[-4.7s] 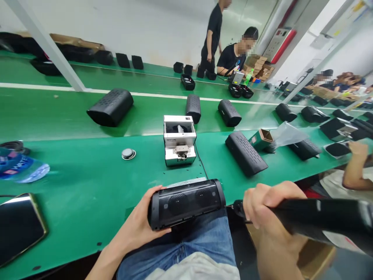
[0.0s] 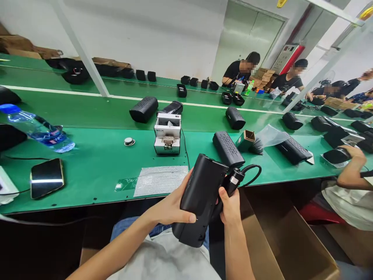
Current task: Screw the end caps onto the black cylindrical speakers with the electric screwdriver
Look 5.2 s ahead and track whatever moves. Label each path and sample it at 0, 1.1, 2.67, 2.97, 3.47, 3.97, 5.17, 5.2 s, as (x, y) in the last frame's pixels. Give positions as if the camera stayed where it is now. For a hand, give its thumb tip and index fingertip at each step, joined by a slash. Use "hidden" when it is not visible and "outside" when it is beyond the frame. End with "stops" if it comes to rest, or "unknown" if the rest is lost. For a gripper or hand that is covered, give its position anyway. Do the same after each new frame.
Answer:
black electric screwdriver: (227, 191) (225, 190) (187, 120) (190, 126) (197, 194) (207, 200) (202, 177) (202, 177)
black cylindrical speaker: (200, 200) (199, 198) (134, 238) (130, 234) (144, 225) (161, 222) (167, 182) (166, 182)
left hand: (196, 222)/(197, 167) (194, 209)/(197, 171) (97, 275)/(158, 205) (91, 263)/(156, 204) (117, 225)/(171, 210) (108, 241)/(139, 210) (146, 202)/(145, 165) (146, 202)/(146, 164)
right hand: (218, 185)/(221, 182) (213, 188)/(219, 197) (180, 124)/(181, 121) (177, 137)/(181, 128) (186, 224)/(184, 184) (197, 221)/(194, 193) (191, 186)/(192, 169) (191, 186)/(192, 169)

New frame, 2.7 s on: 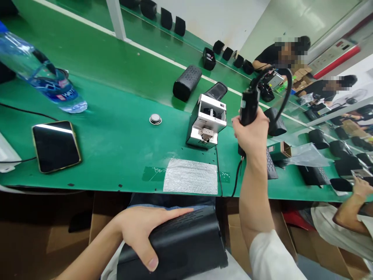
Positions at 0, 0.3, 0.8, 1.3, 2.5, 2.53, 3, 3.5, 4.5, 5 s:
black electric screwdriver: (247, 121) (262, 136) (247, 216) (243, 216) (240, 189) (241, 188) (242, 188) (242, 190) (244, 194) (241, 190)
black cylindrical speaker: (174, 247) (173, 245) (192, 242) (200, 232) (203, 185) (202, 185) (204, 185) (204, 186) (203, 189) (201, 185)
left hand: outside/(192, 209) outside/(190, 207) (174, 250)/(211, 221) (156, 258)/(167, 206) (182, 205)/(183, 161) (183, 205)/(183, 160) (183, 205)/(182, 155) (183, 207)/(183, 157) (183, 210)/(184, 168) (184, 201)/(182, 163)
right hand: (234, 122)/(238, 119) (238, 143)/(241, 131) (243, 255)/(223, 194) (239, 239)/(225, 200) (226, 194)/(226, 173) stops

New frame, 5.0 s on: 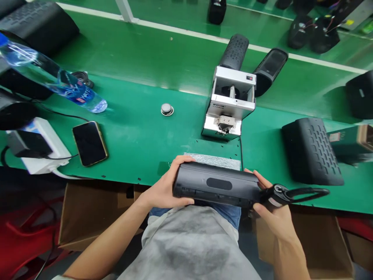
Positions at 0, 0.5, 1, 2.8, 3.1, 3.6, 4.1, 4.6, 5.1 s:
black electric screwdriver: (272, 198) (269, 201) (265, 199) (282, 183) (241, 184) (231, 182) (231, 181) stops
black cylindrical speaker: (217, 187) (214, 187) (209, 187) (220, 176) (208, 177) (203, 172) stops
left hand: (195, 203)/(193, 160) (193, 201)/(189, 160) (188, 195)/(188, 167) (201, 162)/(196, 161) (188, 193)/(186, 148) (186, 181)/(184, 147) (187, 180)/(186, 147) (187, 178)/(187, 150) (186, 177)/(189, 152)
right hand: (252, 202)/(254, 172) (246, 206)/(251, 173) (246, 214)/(247, 176) (252, 185)/(263, 168) (226, 194)/(231, 164) (224, 189)/(220, 159) stops

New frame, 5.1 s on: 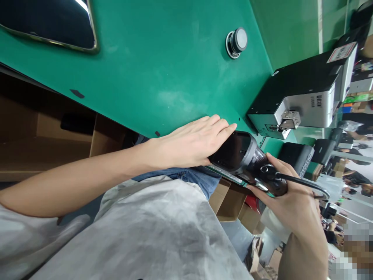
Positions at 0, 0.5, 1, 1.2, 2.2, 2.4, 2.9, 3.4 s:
black electric screwdriver: (272, 178) (269, 179) (270, 179) (271, 180) (304, 199) (274, 185) (265, 196) (265, 208)
black cylindrical speaker: (242, 157) (240, 157) (241, 155) (241, 156) (251, 166) (243, 167) (242, 182) (242, 192)
left hand: (211, 152)/(235, 128) (211, 151)/(238, 126) (214, 152)/(236, 126) (215, 151)/(238, 127) (252, 155)/(227, 119) (245, 159)/(229, 122) (240, 196)/(235, 143) (227, 205)/(239, 167)
right hand: (252, 180)/(265, 153) (252, 181)/(266, 152) (252, 181)/(267, 152) (251, 181)/(265, 152) (283, 187)/(282, 175) (273, 180)/(263, 165) (253, 205)/(253, 169) (244, 214)/(262, 183)

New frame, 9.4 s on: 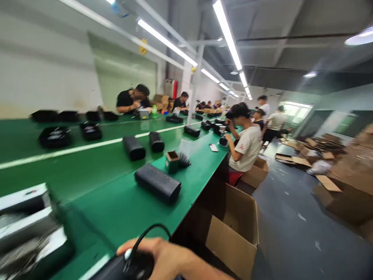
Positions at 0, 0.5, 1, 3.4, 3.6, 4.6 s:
black electric screwdriver: (139, 266) (156, 253) (160, 250) (213, 179) (96, 181) outside
black cylindrical speaker: (110, 271) outside outside hidden outside outside
right hand: outside/(124, 249) outside/(132, 248) outside/(133, 246) (207, 179)/(206, 168) (71, 185)/(91, 185) outside

